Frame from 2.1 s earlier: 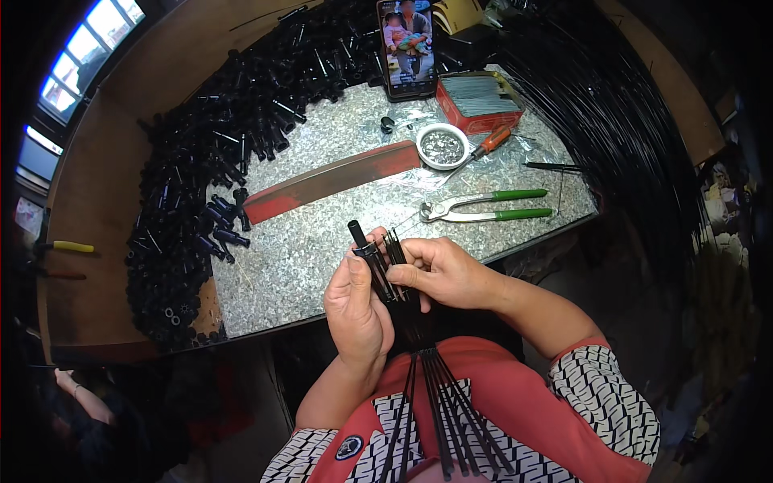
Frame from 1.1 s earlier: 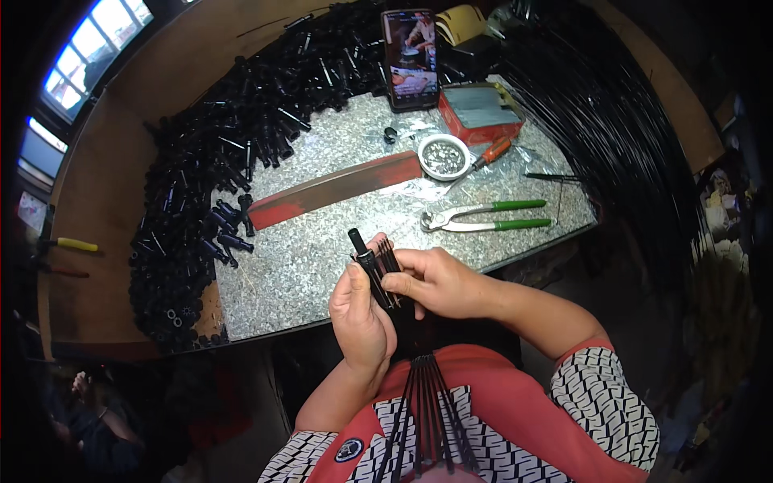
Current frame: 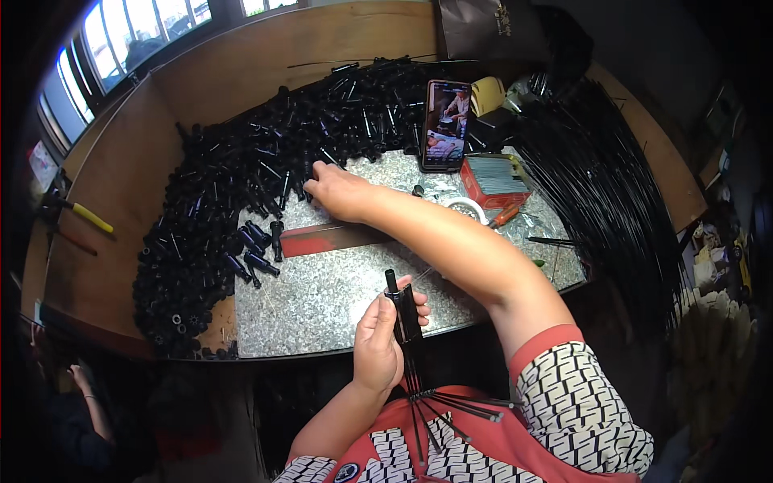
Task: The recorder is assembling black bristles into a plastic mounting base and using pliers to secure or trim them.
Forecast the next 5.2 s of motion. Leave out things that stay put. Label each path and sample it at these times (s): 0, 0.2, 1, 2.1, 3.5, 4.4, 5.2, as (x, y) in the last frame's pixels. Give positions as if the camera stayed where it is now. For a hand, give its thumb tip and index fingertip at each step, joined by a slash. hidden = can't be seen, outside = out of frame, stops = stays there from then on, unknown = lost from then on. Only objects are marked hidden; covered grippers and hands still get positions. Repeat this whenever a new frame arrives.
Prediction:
bundle of black ribs on a shaft: (409, 356) (408, 356) (428, 368) (427, 361) (412, 360) (401, 365) (363, 368)
black plastic mounting sleeve: hidden (314, 187) (407, 245) (418, 265) (393, 274) (360, 294) (314, 307)
left hand: (384, 296)/(409, 279) (383, 297)/(406, 280) (408, 300)/(431, 286) (411, 300)/(439, 292) (384, 304)/(407, 284) (361, 330)/(387, 304) (322, 333)/(341, 305)
right hand: (318, 200)/(315, 192) (325, 192)/(325, 187) (391, 256)/(381, 234) (402, 271)/(412, 251) (406, 314)/(413, 306) (386, 331)/(397, 352) (348, 348)/(359, 357)

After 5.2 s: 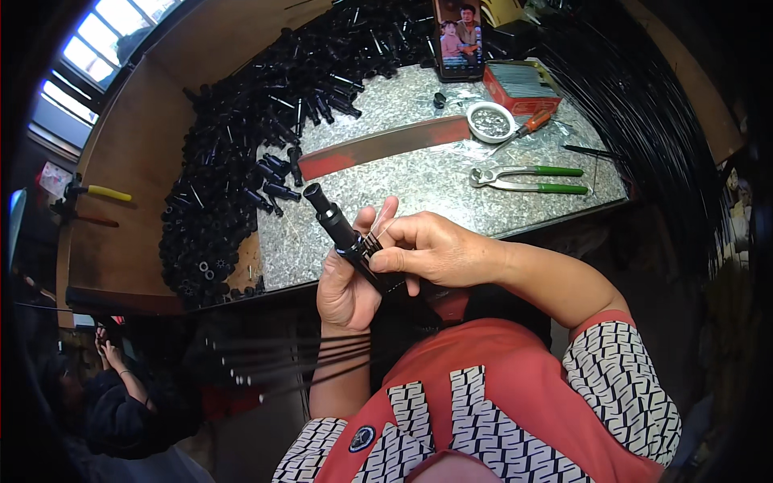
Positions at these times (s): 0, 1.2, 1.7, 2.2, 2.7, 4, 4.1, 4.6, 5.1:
bundle of black ribs on a shaft: (390, 285) (292, 299) (300, 303) (297, 284) (294, 296) (308, 292) (313, 292) (319, 297) (352, 292)
black plastic mounting sleeve: (333, 221) (268, 269) (285, 286) (266, 264) (262, 278) (295, 280) (301, 280) (308, 288) (339, 283)
green-handled pliers: (527, 180) (527, 180) (527, 180) (527, 180) (527, 180) (523, 180) (523, 179) (506, 172) (481, 213)
left hand: (344, 248)/(363, 217) (308, 286)/(279, 270) (313, 316)/(296, 274) (325, 264)/(280, 244) (310, 277)/(288, 270) (340, 269)/(333, 267) (345, 267)/(342, 268) (362, 271)/(353, 273) (399, 325)/(362, 238)
right hand: (372, 262)/(386, 273) (323, 303)/(345, 287) (337, 315)/(353, 303) (317, 288)/(339, 273) (322, 285)/(336, 277) (530, 194)/(543, 178) (531, 193)/(543, 178) (534, 195)/(546, 186) (516, 212)/(524, 188)

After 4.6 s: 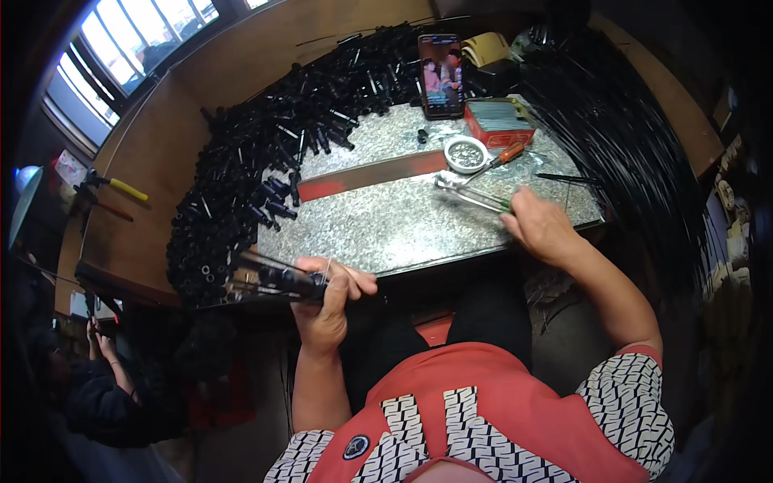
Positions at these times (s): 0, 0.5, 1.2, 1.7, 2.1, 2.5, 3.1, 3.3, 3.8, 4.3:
bundle of black ribs on a shaft: (302, 290) (330, 289) (342, 285) (341, 287) (346, 279) (348, 268) (345, 272) (340, 270) (360, 279) (350, 282)
black plastic mounting sleeve: (294, 281) (320, 280) (339, 275) (342, 278) (350, 265) (350, 253) (347, 259) (335, 258) (365, 268) (350, 275)
green-handled pliers: (483, 199) (447, 231) (432, 306) (432, 310) (437, 271) (439, 287) (440, 278) (437, 277) (462, 278) (456, 281)
left hand: (340, 271)/(333, 273) (365, 316)/(344, 247) (380, 320)/(380, 262) (389, 316)/(378, 274) (381, 310)/(385, 266) (404, 290)/(383, 265) (404, 301)/(372, 252) (391, 294)/(361, 248) (409, 321)/(374, 262) (402, 318)/(366, 267)
right hand: (507, 219)/(519, 210) (480, 228)/(483, 206) (463, 342)/(468, 319) (463, 321)/(468, 330) (471, 271)/(474, 248) (471, 324)/(460, 286) (462, 303)/(474, 287) (460, 304)/(470, 287) (498, 276)/(502, 252) (492, 279)/(502, 254)

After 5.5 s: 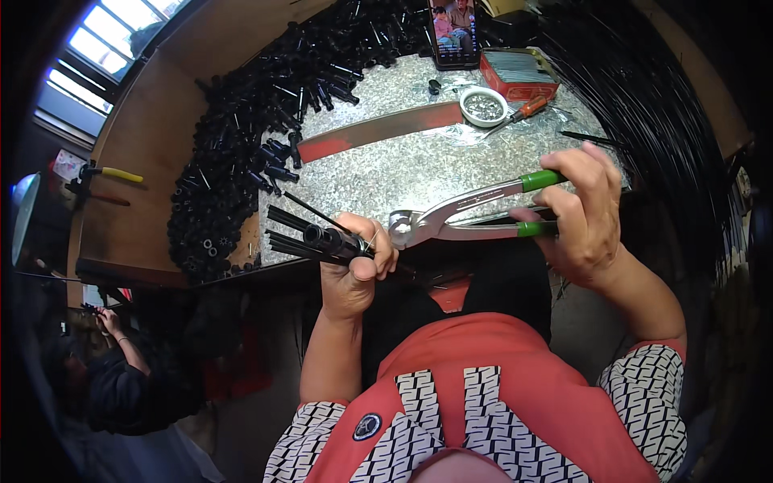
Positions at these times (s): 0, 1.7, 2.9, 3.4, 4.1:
bundle of black ribs on a shaft: (338, 251) (354, 271) (358, 248) (384, 259) (381, 252)
black plastic mounting sleeve: (333, 242) (360, 261) (366, 239) (399, 251) (391, 240)
green-handled pliers: (486, 211) (476, 263) (474, 262) (495, 281) (477, 257)
left hand: (361, 278)/(368, 244) (399, 306)/(383, 253) (395, 292)/(404, 232) (428, 311)/(431, 252) (427, 304)/(427, 228)
right hand: (522, 210)/(548, 198) (521, 277)/(536, 255) (514, 297)/(524, 252) (533, 323)/(525, 300) (516, 278)/(486, 254)

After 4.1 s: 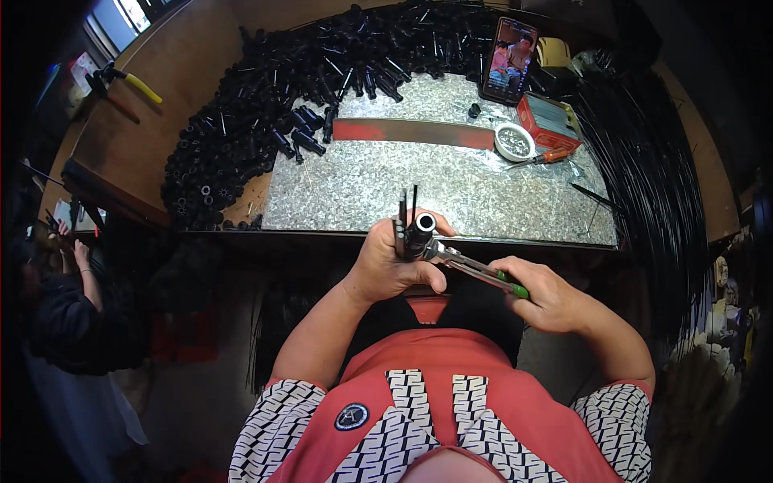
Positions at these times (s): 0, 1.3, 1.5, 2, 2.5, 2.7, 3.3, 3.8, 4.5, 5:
bundle of black ribs on a shaft: (407, 242) (374, 250) (378, 250) (384, 254) (409, 259) (407, 258) (410, 262) (413, 262) (356, 268) (306, 253)
black plastic mounting sleeve: (420, 233) (380, 246) (384, 247) (393, 253) (419, 256) (417, 255) (419, 256) (423, 258) (359, 259) (305, 246)
green-handled pliers: (481, 272) (486, 130) (483, 130) (540, 123) (500, 199) (481, 233) (470, 234) (476, 231) (415, 207) (435, 267)
left hand: (445, 299)/(451, 232) (425, 284)/(410, 212) (428, 284)/(414, 213) (441, 287)/(420, 216) (461, 296)/(438, 212) (455, 295)/(432, 211) (458, 299)/(433, 216) (456, 298)/(436, 215) (398, 310)/(399, 211) (356, 291)/(372, 221)
right hand: (511, 299)/(490, 270) (509, 143)/(513, 140) (511, 143)/(512, 139) (515, 150)/(514, 156) (458, 246)/(457, 249) (444, 266)/(442, 257) (439, 267)/(434, 255) (440, 270)/(435, 254) (393, 280)/(405, 257) (472, 285)/(441, 241)

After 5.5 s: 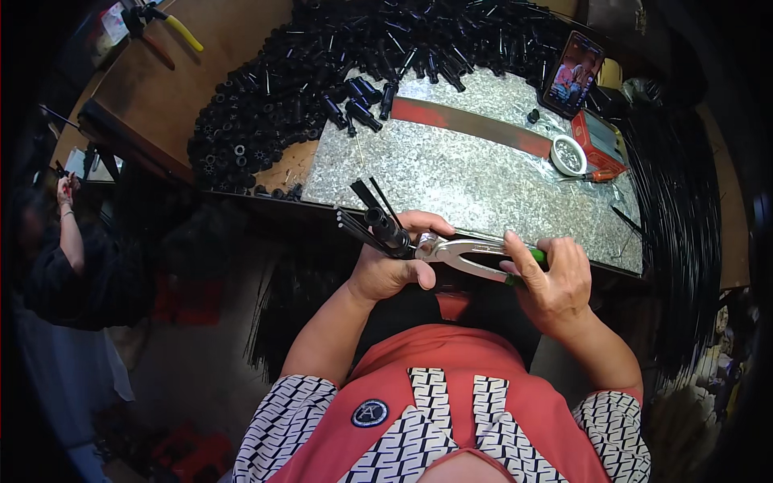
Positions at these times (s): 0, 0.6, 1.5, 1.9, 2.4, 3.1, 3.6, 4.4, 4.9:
bundle of black ribs on a shaft: (384, 239) (401, 244) (412, 245) (412, 242) (406, 238) (419, 259) (400, 263) (332, 222) (555, 277)
black plastic mounting sleeve: (388, 231) (406, 235) (418, 235) (416, 230) (406, 227) (426, 254) (405, 258) (239, 186) (368, 220)
green-handled pliers: (483, 257) (507, 256) (513, 256) (511, 255) (507, 253) (523, 285) (502, 287) (518, 204) (518, 204)
left hand: (423, 287)/(446, 223) (455, 292)/(459, 227) (480, 278)/(459, 223) (477, 272)/(457, 235) (463, 280)/(444, 218) (474, 296)/(462, 257) (459, 278)/(449, 254) (214, 208)/(300, 158) (381, 212)/(460, 226)
right hand: (515, 266)/(506, 233) (554, 258)/(528, 234) (563, 263)/(534, 231) (561, 262)/(527, 226) (550, 266)/(522, 229) (570, 298)/(545, 262) (547, 297)/(523, 261) (490, 286)/(494, 246) (617, 312)/(592, 276)

